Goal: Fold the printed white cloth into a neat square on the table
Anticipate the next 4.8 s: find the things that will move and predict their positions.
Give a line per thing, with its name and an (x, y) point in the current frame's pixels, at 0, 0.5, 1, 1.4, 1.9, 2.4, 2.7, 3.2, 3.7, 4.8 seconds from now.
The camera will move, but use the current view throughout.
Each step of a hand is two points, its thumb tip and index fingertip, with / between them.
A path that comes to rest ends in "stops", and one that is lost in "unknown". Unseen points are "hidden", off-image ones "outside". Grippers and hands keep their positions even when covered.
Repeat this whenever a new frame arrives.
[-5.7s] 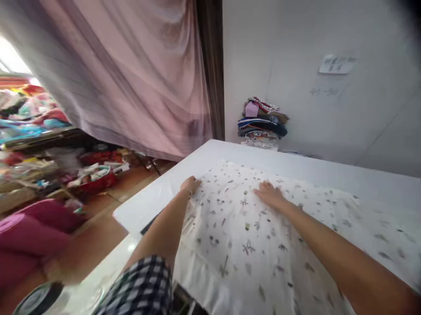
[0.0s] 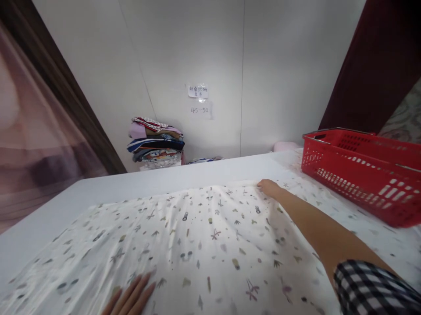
printed white cloth: (210, 249) (204, 243) (205, 248) (205, 241) (207, 241) stops
right hand: (262, 188)/(258, 187) (263, 180)/(261, 179) (248, 184)/(246, 182) (246, 179)/(246, 181) (244, 181)/(244, 182) (244, 177)/(244, 179) (245, 180)/(244, 180) (243, 180)/(243, 179) (238, 183)/(239, 182) (232, 182)/(232, 182)

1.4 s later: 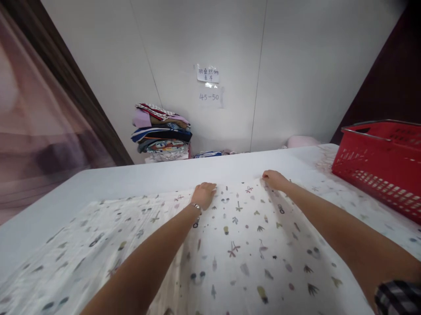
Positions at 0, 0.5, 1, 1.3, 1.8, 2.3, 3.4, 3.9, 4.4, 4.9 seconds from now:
printed white cloth: (217, 249) (219, 248) (219, 248) (219, 247) (219, 247) (220, 246) (219, 245) (223, 241) (227, 235) (230, 233)
left hand: (214, 191)/(216, 187) (215, 185)/(215, 186) (215, 187)/(215, 188) (216, 190)/(215, 190) (216, 185)/(215, 186) (214, 182)/(214, 181) (215, 183)/(217, 184) (244, 196)/(240, 187) unknown
right hand: (265, 179)/(263, 181) (262, 180)/(261, 181) (262, 176)/(262, 178) (262, 179)/(261, 180) (261, 179)/(260, 178) (255, 183)/(256, 181) (247, 181)/(247, 181) (269, 174)/(264, 174) (315, 183)/(316, 180) (323, 177)/(318, 173)

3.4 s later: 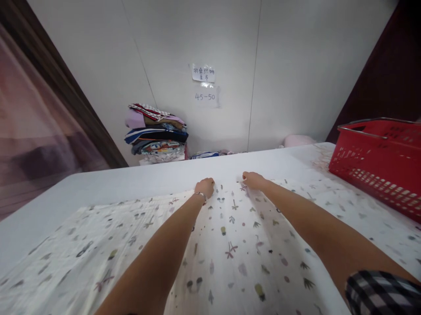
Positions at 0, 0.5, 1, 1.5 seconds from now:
printed white cloth: (217, 249) (222, 245) (226, 238) (228, 237)
left hand: (212, 184)/(214, 186) (242, 198)/(238, 188) unknown
right hand: (245, 182)/(245, 182) (267, 174)/(262, 174) (313, 182)/(314, 179) (321, 176)/(316, 172)

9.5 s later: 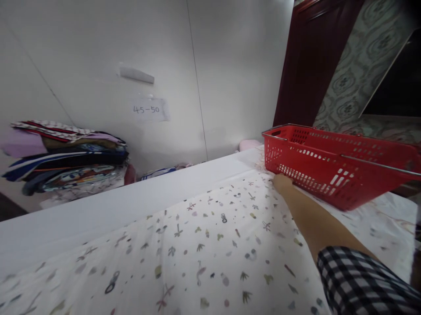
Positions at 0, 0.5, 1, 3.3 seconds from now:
printed white cloth: hidden (178, 256) (146, 301) outside

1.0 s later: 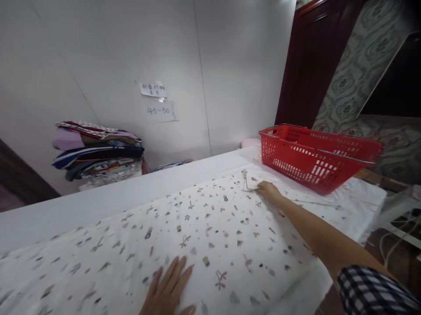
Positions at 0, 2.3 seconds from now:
printed white cloth: (171, 245) (145, 288)
right hand: (258, 189)/(256, 188) (301, 255)/(283, 233)

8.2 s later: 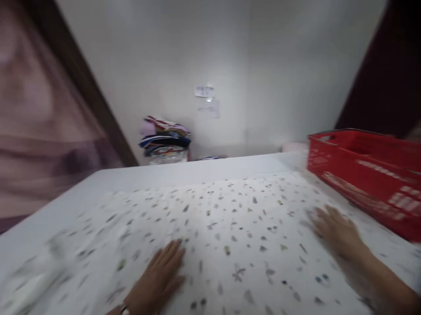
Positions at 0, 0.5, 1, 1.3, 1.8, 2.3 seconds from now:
printed white cloth: (210, 241) (194, 243) (166, 251) (168, 247) (151, 263) (194, 251)
left hand: (178, 276)/(186, 249) (44, 312)/(49, 295) outside outside outside (120, 275)/(125, 278)

